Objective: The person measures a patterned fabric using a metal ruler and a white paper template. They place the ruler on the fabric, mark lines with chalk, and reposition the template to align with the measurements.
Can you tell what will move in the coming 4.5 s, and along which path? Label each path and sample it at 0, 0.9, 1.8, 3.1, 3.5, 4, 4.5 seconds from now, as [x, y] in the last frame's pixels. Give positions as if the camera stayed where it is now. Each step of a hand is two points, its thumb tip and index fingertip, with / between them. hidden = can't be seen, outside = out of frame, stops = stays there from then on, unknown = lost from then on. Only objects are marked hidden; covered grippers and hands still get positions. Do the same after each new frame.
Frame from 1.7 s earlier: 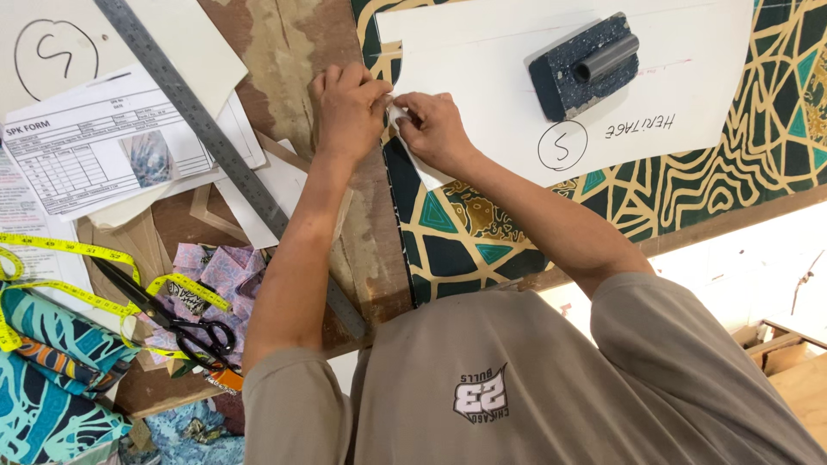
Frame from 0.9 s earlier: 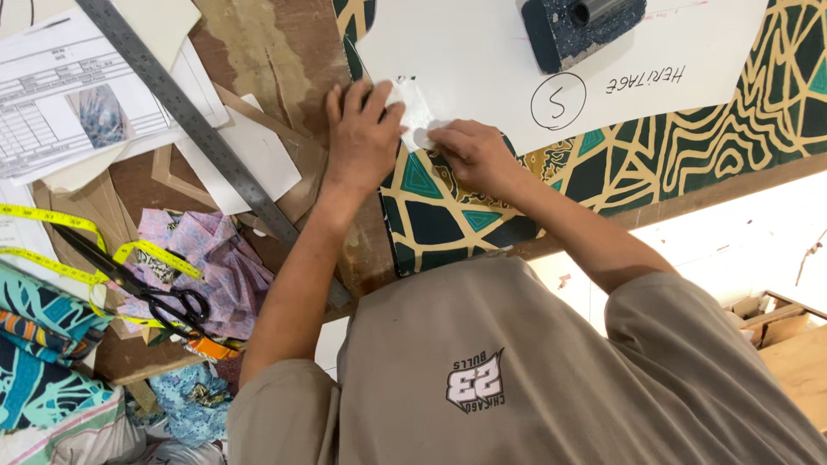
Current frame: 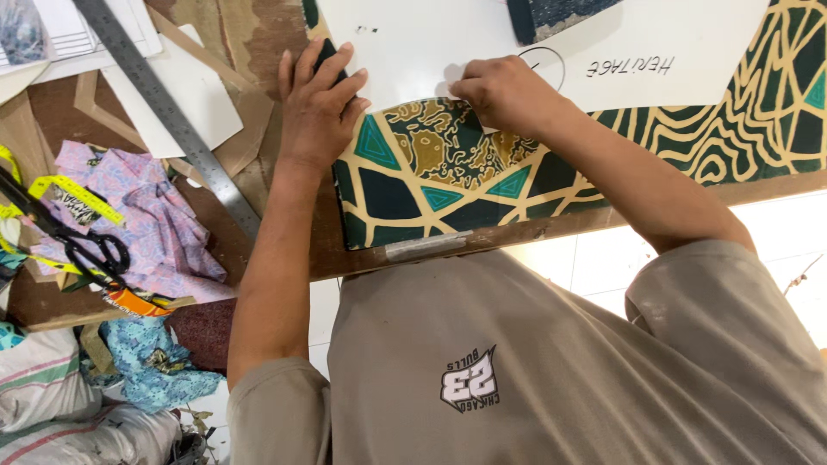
white tailor's chalk: [451, 85] [480, 102] [490, 127] [728, 102] [731, 100] outside outside
left hand: [367, 102]/[365, 77] [434, 121]/[422, 97] [481, 156]/[466, 110] [705, 133]/[720, 101] [695, 134]/[707, 104] [744, 64]/[759, 34] outside
right hand: [465, 105]/[455, 91] [481, 114]/[482, 108] [498, 141]/[492, 128] [731, 115]/[734, 102] [737, 121]/[735, 104] outside outside

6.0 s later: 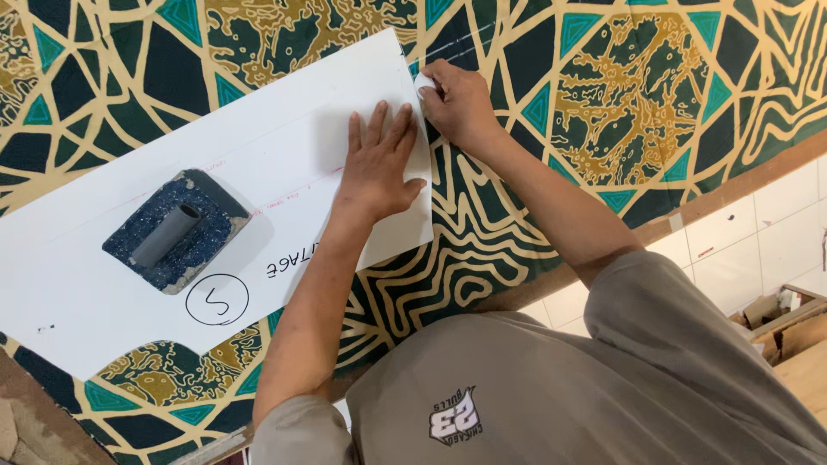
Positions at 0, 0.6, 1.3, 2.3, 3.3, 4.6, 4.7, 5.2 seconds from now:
long metal ruler: outside outside outside outside [363, 324] [392, 271] [401, 265] [394, 266]
white tailor's chalk: [424, 84] [440, 189] [482, 275] hidden hidden hidden hidden hidden
left hand: [417, 184]/[412, 122] [419, 197]/[415, 158] [383, 239]/[364, 217] [9, 456]/outside outside [221, 351]/[191, 349] [220, 351]/[186, 348] [222, 358]/[193, 352]
right hand: [423, 88]/[424, 75] [439, 194]/[442, 187] [483, 273]/[477, 258] outside [597, 178]/[610, 172] [460, 250]/[455, 233] [474, 238]/[468, 223] [495, 224]/[492, 218]

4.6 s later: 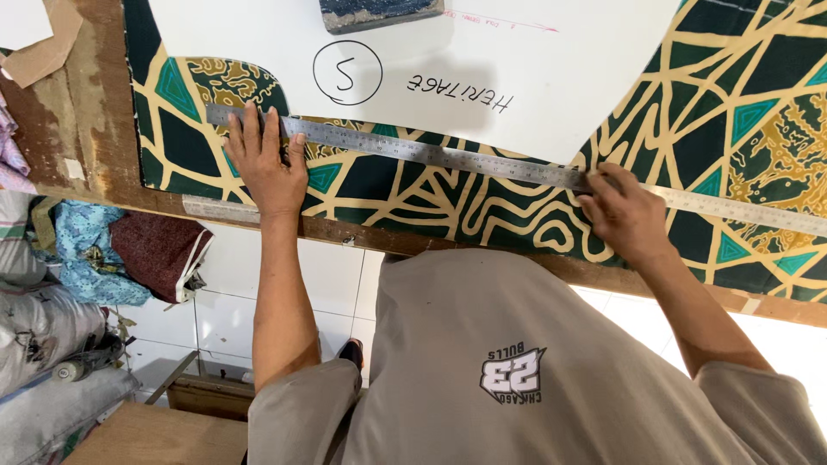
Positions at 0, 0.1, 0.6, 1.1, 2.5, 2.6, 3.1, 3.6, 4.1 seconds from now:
long metal ruler: [517, 169] [533, 169] [535, 163] [500, 169] [526, 226] [560, 231] [464, 161] [483, 166] [515, 173]
white tailor's chalk: hidden hidden hidden [648, 195] hidden hidden hidden [470, 142] [560, 152]
left hand: [300, 135]/[275, 113] [298, 135]/[271, 108] [292, 144]/[271, 118] [299, 135]/[276, 113] [333, 140]/[284, 110] [339, 139]/[284, 107] [333, 137]/[281, 109] [467, 184]/[470, 165] [480, 187]/[479, 166]
right hand: [580, 198]/[590, 178] [601, 195]/[609, 177] [630, 196]/[636, 187] [634, 186]/[644, 176] [304, 121]/[295, 108] [326, 128]/[315, 116] [516, 156]/[505, 142] [481, 151]/[475, 138] [565, 174]/[552, 161]

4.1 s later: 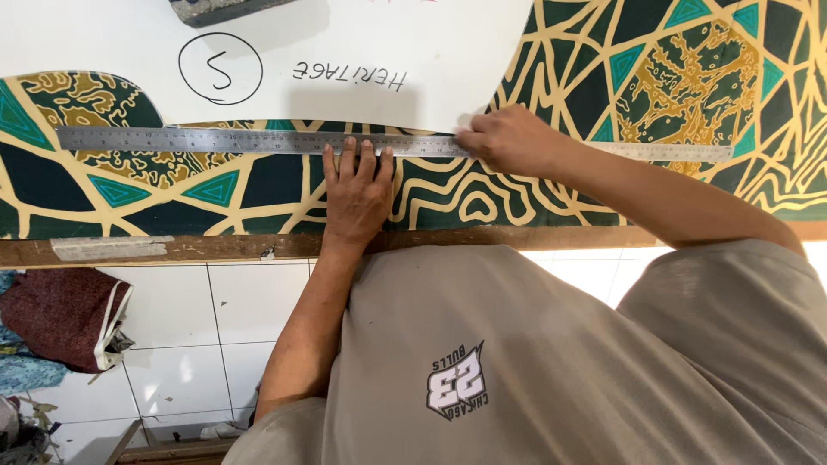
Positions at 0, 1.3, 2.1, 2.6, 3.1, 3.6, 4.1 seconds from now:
long metal ruler: [411, 146] [434, 104] outside outside outside outside outside
white tailor's chalk: [463, 124] hidden hidden hidden outside outside hidden
left hand: [392, 172]/[387, 151] [367, 103]/[385, 90] outside outside outside outside outside
right hand: [472, 144]/[458, 134] [517, 122]/[515, 97] outside outside outside outside outside

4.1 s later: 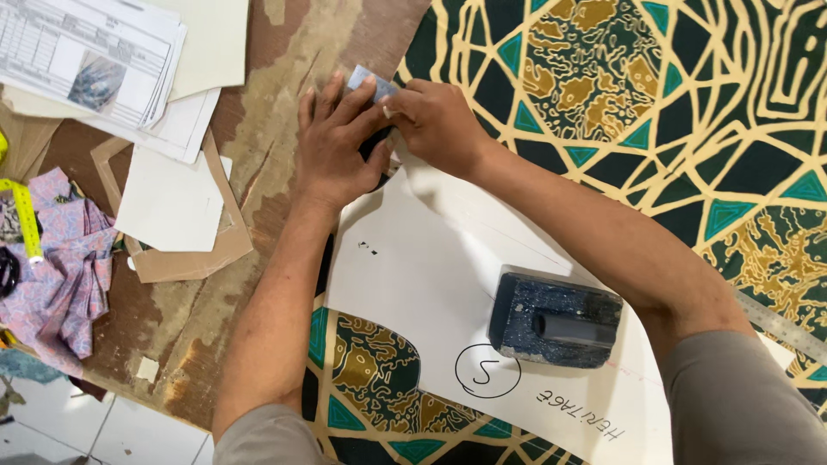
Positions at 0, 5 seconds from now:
long metal ruler: [769, 323] [626, 259]
right hand: [400, 113]/[393, 106] outside

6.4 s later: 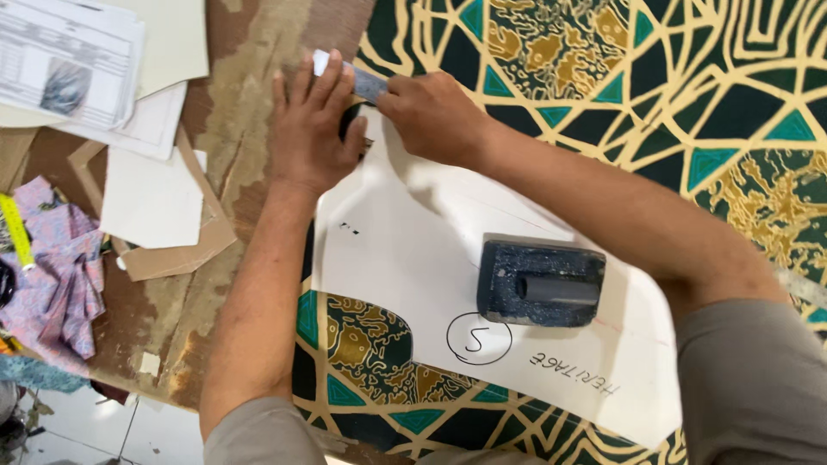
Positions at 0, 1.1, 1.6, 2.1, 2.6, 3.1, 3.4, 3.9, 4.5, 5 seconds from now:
long metal ruler: [795, 284] [651, 215] [644, 214] [629, 216] [631, 221] [646, 239] [634, 241] [712, 248] [717, 249] [716, 243]
white tailor's chalk: hidden [550, 180] [547, 181] hidden hidden hidden [813, 317] outside outside hidden
left hand: [360, 121]/[348, 73] [495, 178]/[504, 143] [491, 180]/[500, 151] [482, 178]/[489, 147] [484, 175]/[485, 148] [475, 174]/[463, 145] [461, 171]/[450, 141] [493, 175]/[484, 147] [504, 180]/[503, 147] [636, 211]/[664, 214]
right hand: [404, 121]/[397, 112] [554, 195]/[554, 181] [559, 202]/[556, 186] [721, 283]/[715, 261] [688, 259]/[694, 240] [735, 274]/[733, 269] outside/[824, 311] outside outside [728, 285]/[733, 274]

